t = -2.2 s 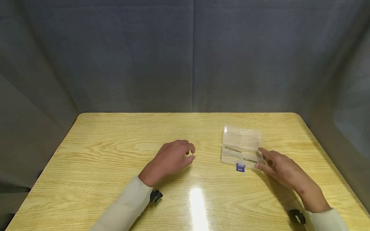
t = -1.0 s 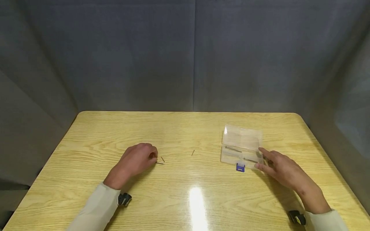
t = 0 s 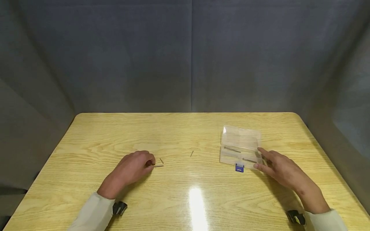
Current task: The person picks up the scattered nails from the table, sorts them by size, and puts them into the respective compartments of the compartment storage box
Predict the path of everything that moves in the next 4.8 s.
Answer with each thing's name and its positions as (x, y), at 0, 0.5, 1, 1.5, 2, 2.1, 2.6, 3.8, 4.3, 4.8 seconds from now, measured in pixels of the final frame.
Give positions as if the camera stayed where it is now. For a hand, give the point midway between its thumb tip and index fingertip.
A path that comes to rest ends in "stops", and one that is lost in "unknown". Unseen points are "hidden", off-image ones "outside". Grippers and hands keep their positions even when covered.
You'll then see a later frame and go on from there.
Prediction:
medium-length metal nail: (158, 166) (159, 168) (161, 169) (165, 165) (178, 163) (182, 162) (193, 160) (220, 154) (228, 154) (233, 154)
left hand: (155, 163) (154, 166) (156, 166) (161, 164) (172, 162) (178, 160) (189, 158) (213, 151) (219, 150) (226, 151)

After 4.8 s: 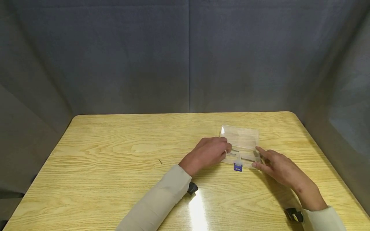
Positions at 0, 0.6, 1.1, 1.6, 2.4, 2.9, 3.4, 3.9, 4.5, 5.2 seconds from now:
medium-length metal nail: (231, 153) (240, 155) (247, 155) (252, 155) (253, 161) (248, 161) stops
left hand: (224, 150) (233, 152) (239, 151) (245, 150) (250, 153) (247, 153) (235, 151) (223, 150) (211, 150) (194, 153)

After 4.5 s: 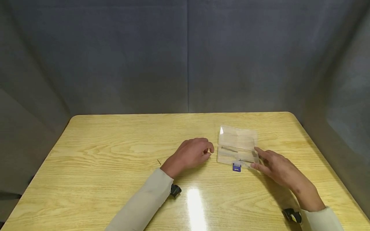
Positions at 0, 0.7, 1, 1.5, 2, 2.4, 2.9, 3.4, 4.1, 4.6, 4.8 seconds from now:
left hand: (210, 151) (193, 153) (187, 154) (172, 152) (162, 157) (161, 160) (160, 159) (160, 159) (160, 158) stops

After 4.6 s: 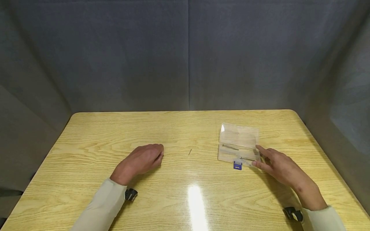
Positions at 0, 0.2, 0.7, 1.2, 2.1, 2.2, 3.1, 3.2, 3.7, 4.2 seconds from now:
short thin nail: (163, 155) (164, 155) (168, 154) (172, 152) (182, 152) (184, 152) (201, 151) (203, 151) (214, 150) (228, 149)
left hand: (162, 154) (162, 154) (166, 153) (170, 151) (180, 149) (182, 149) (197, 147) (199, 147) (210, 146) (221, 147)

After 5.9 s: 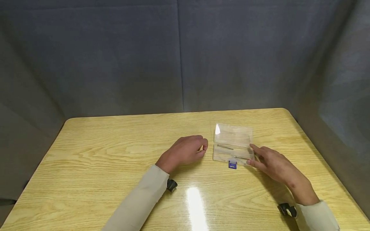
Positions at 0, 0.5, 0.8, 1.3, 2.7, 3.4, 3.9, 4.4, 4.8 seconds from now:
short thin nail: (185, 153) (185, 153) (185, 153) (185, 153) (185, 153) (185, 157) (187, 157) (188, 156) (195, 154)
left hand: (202, 148) (193, 149) (187, 147) (186, 148) (185, 152) (183, 152) (183, 153) (185, 152) (192, 151)

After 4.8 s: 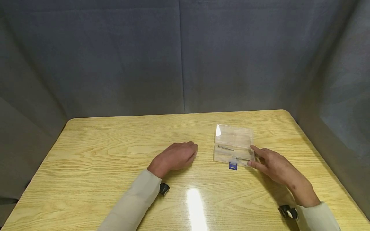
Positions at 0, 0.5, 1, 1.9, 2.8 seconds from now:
left hand: (192, 152) (204, 150) (211, 147) (219, 147) unknown

